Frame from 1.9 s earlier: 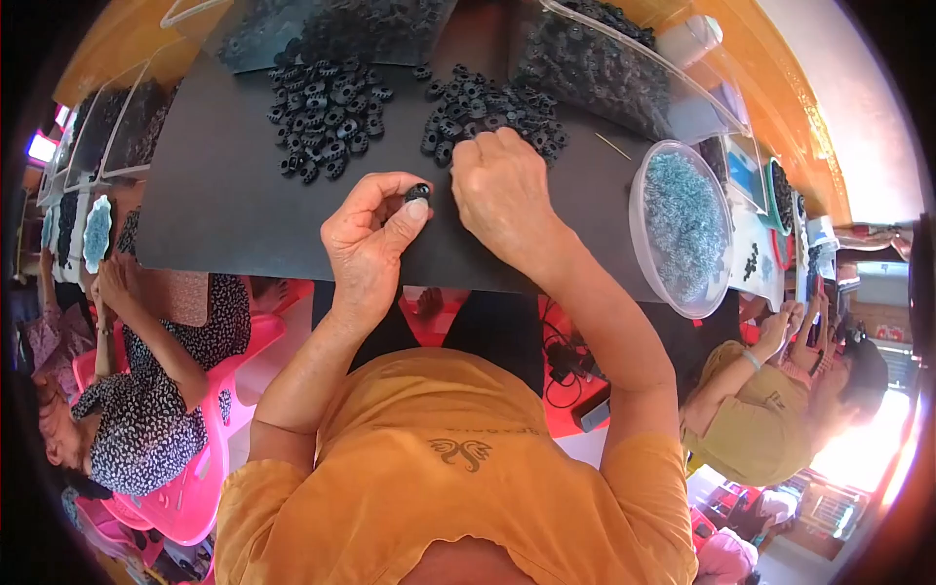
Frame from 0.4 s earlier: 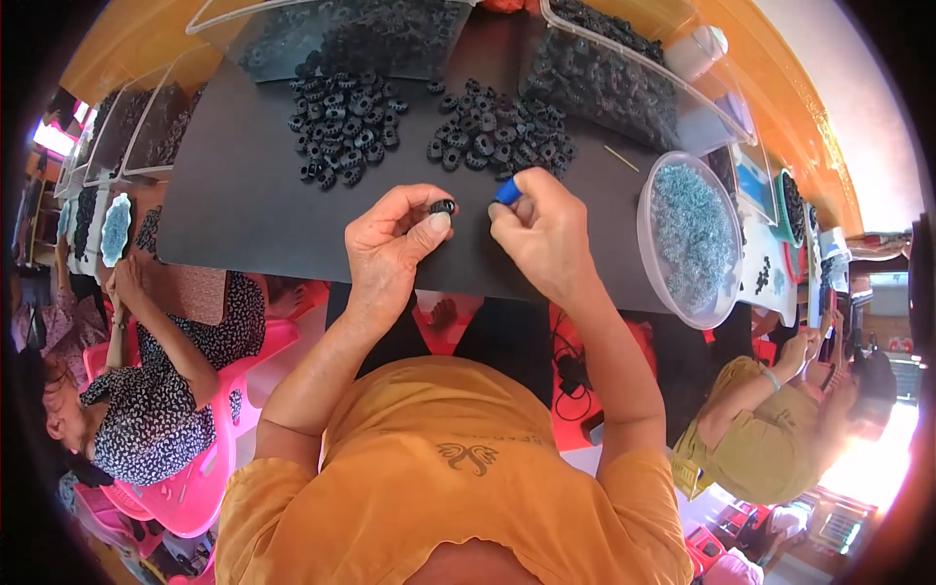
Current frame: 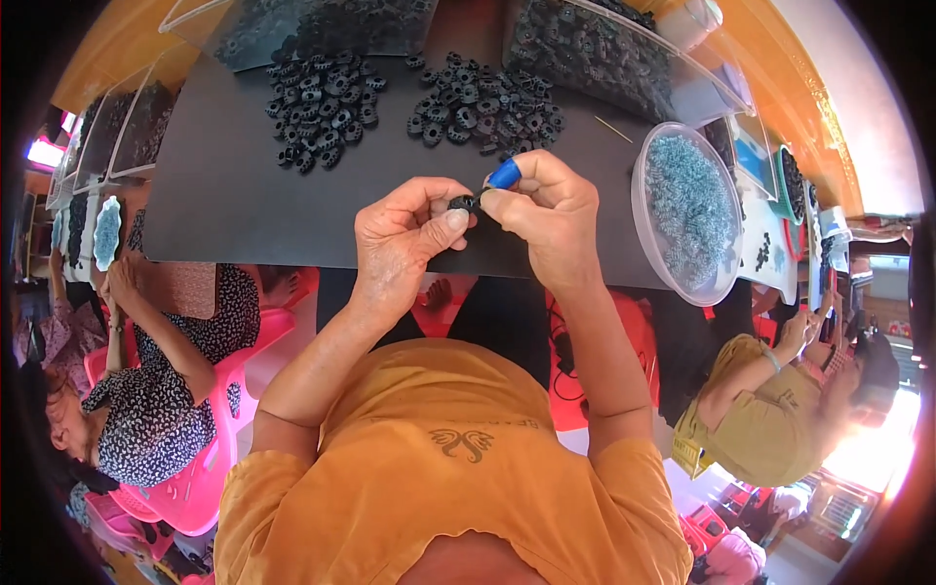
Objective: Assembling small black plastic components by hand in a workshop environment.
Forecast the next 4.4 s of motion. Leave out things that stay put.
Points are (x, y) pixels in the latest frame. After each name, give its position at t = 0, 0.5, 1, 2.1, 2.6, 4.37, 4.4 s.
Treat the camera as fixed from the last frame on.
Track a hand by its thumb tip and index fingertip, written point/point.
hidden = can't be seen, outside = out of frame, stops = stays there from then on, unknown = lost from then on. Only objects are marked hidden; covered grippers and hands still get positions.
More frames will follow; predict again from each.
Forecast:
black plastic clip half: (462, 205) (468, 209) (475, 211) (482, 229) (467, 210) hidden hidden
black plastic clip half: (478, 202) (484, 207) (487, 207) (493, 229) (478, 212) hidden hidden
left hand: (465, 212)/(466, 196) (475, 218)/(476, 200) (480, 218)/(482, 202) (491, 240)/(492, 225) (463, 216)/(473, 202) (560, 170)/(590, 155) (542, 197)/(568, 179)
right hand: (488, 196)/(496, 186) (498, 205)/(501, 193) (497, 208)/(496, 188) (506, 229)/(522, 227) (509, 221)/(513, 206) (541, 230)/(568, 224) (541, 231)/(569, 225)

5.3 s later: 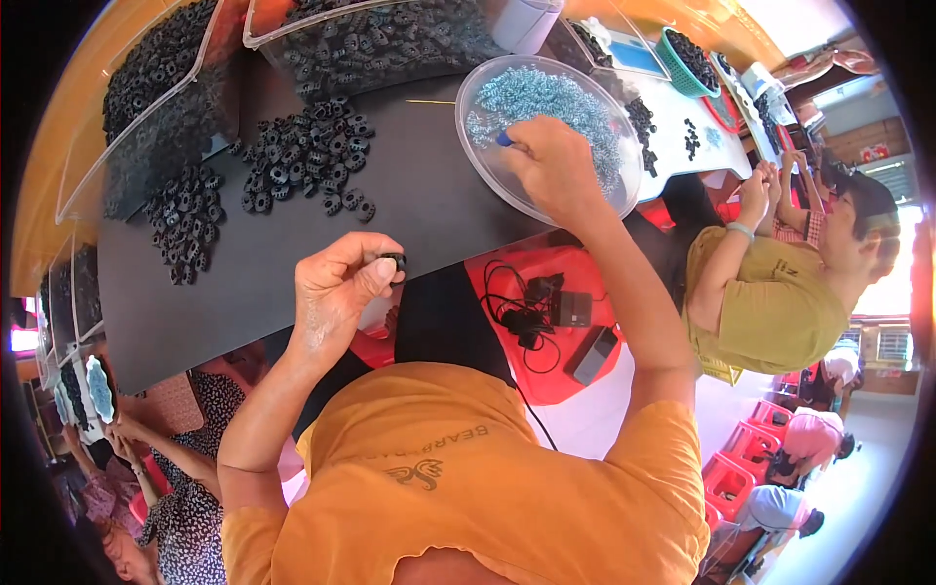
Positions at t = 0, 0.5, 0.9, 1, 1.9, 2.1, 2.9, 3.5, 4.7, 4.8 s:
black plastic clip half: (393, 262) (398, 262) (398, 264) (398, 265) (399, 265) (389, 258) (374, 249) (353, 248) (302, 243) (304, 244)
left hand: (392, 259)/(396, 247) (397, 263)/(400, 251) (397, 266)/(400, 254) (397, 267)/(400, 255) (397, 272)/(400, 256) (389, 261)/(392, 246) (364, 251)/(370, 235) (350, 250)/(357, 234) (299, 247)/(303, 232) (300, 247)/(304, 232)
right hand: (510, 150)/(519, 143) (484, 144)/(493, 139) (496, 139)/(498, 126) (494, 137)/(497, 124) (498, 142)/(502, 136) (504, 140)/(508, 130) (401, 242)/(398, 233) (375, 254)/(362, 245) (336, 201)/(325, 194) (336, 203)/(325, 195)

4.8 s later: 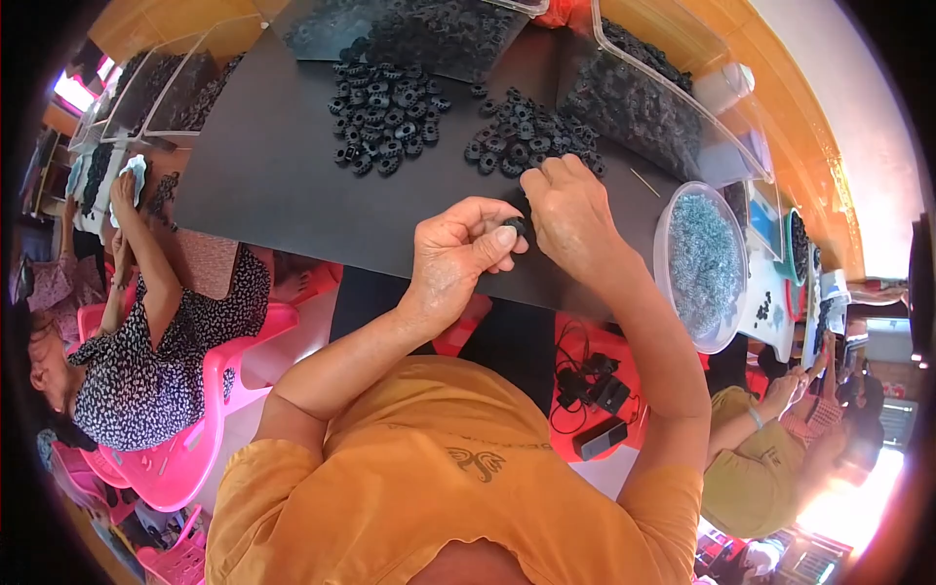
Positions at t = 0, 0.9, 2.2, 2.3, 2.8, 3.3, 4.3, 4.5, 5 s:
black plastic clip half: hidden hidden hidden hidden (572, 237) (572, 237) hidden hidden (582, 259)
left hand: (513, 228)/(518, 216) (521, 236)/(529, 223) (522, 249)/(530, 243) (517, 245)/(524, 238) (501, 239)/(507, 230) (498, 264)/(508, 246) (669, 65)/(705, 63) (596, 163)/(636, 158) (562, 274)/(575, 249)
right hand: (542, 208)/(540, 196) (557, 232)/(553, 225) (541, 256)/(555, 251) (541, 251)/(550, 245) (597, 245)/(597, 232) (606, 241)/(608, 229) (555, 254)/(575, 246) (553, 266)/(576, 254) (576, 267)/(586, 263)

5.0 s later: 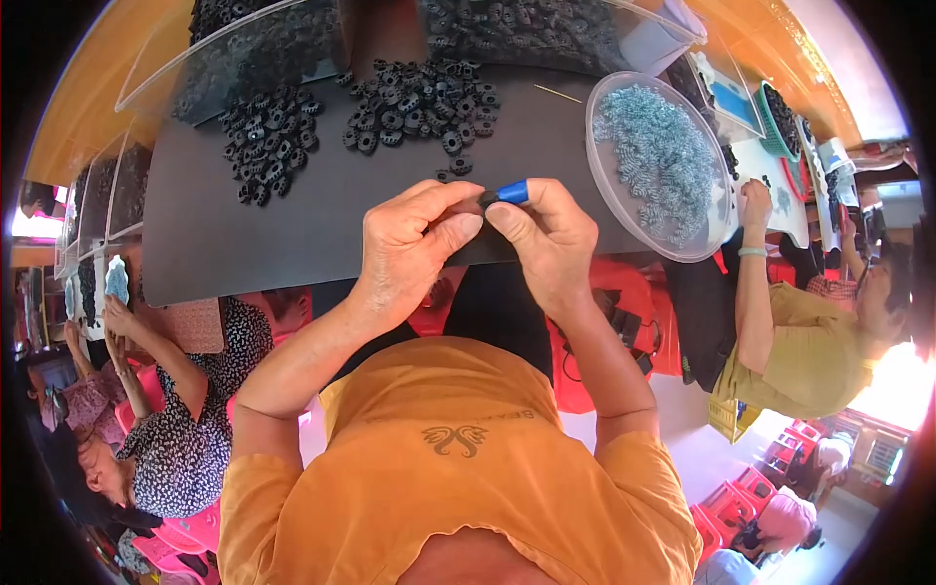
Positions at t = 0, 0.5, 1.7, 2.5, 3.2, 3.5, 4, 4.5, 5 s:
black plastic clip half: (487, 200) (483, 218) (480, 231) (479, 214) (455, 222) (444, 224) (428, 214) (402, 215) (402, 218)
small light-blue spring: hidden hidden hidden (524, 202) (468, 221) hidden hidden hidden hidden
left hand: (473, 223)/(478, 192) (478, 227)/(477, 207) (477, 233)/(480, 216) (477, 216)/(481, 198) (453, 225)/(458, 207) (448, 226)/(454, 206) (428, 218)/(433, 202) (404, 219)/(410, 203) (403, 223)/(412, 207)
right hand: (491, 210)/(504, 202) (499, 230)/(509, 219) (616, 178)/(622, 173) (543, 211)/(549, 193) (481, 234)/(486, 224) (472, 233)/(470, 220) (459, 131)/(443, 118) (460, 144)/(450, 136) (433, 155)/(429, 151)

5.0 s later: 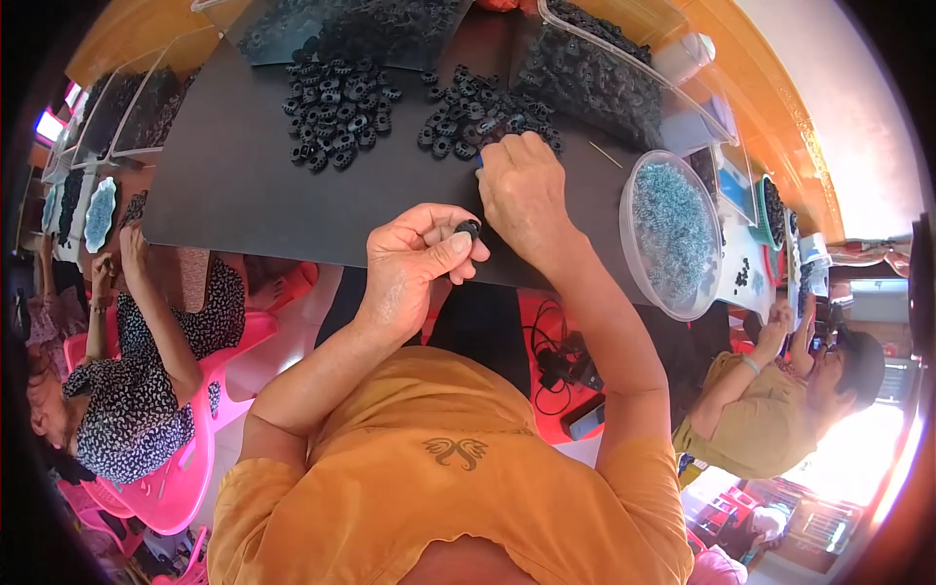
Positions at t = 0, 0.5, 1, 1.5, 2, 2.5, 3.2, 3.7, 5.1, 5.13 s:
black plastic clip half: (468, 230) (462, 242) (461, 238) (492, 217) (517, 224) (508, 244) (447, 215) hidden hidden hidden
black plastic clip half: hidden hidden hidden (520, 207) (537, 221) (519, 244) (456, 218) hidden hidden hidden
left hand: (465, 234)/(472, 221) (461, 247)/(467, 231) (459, 242)/(463, 228) (491, 222)/(493, 208) (521, 230)/(518, 210) (506, 246)/(513, 234) (445, 223)/(449, 211) (453, 236)/(452, 228) (517, 147)/(533, 130) (493, 169)/(510, 152)
right hand: (492, 178)/(492, 174) (494, 184)/(490, 177) (477, 183)/(484, 177) (527, 213)/(531, 201) (547, 223)/(546, 211) (531, 246)/(537, 235) (500, 225)/(505, 211) (523, 238)/(528, 225) (512, 207)/(521, 205) (512, 209)/(522, 208)

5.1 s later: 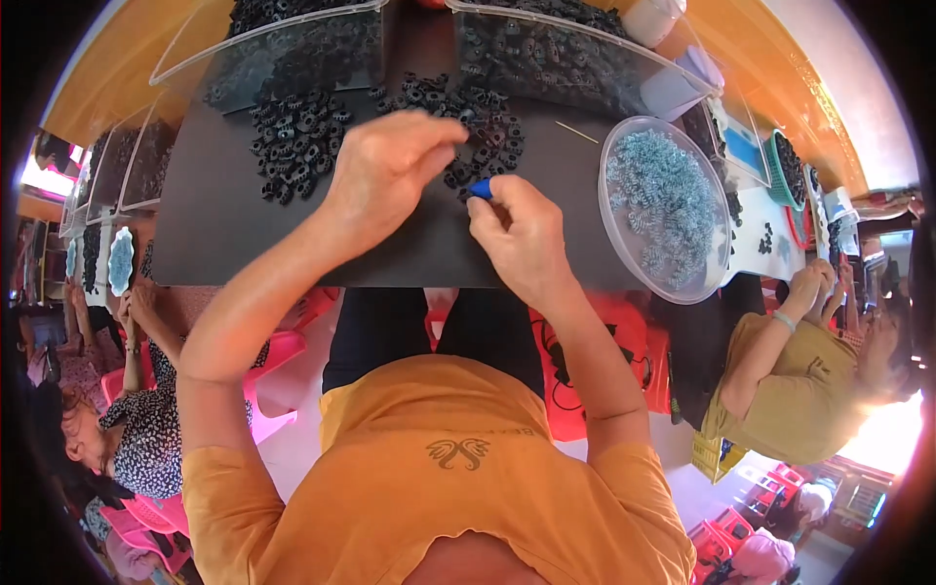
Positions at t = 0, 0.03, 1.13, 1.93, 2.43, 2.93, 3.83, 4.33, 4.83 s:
black plastic clip half: (467, 195) (464, 197) (469, 236) (477, 258) (477, 260) (476, 261) (476, 270) (440, 242) hidden
small light-blue spring: hidden hidden hidden hidden hidden (648, 222) (488, 269) (446, 240) hidden
left hand: (455, 145)/(468, 124) (438, 172)/(451, 152) (475, 247)/(476, 225) (481, 267)/(486, 250) (482, 270)/(484, 253) (482, 271)/(483, 258) (481, 281)/(482, 262) (440, 247)/(443, 231) unknown
right hand: (473, 206)/(482, 202) (473, 207)/(484, 205) (595, 252)/(607, 246) (627, 231)/(635, 224) (644, 225)/(652, 225) (650, 228)/(655, 215) (494, 275)/(503, 265) (480, 210)/(489, 206) (465, 193)/(460, 187)

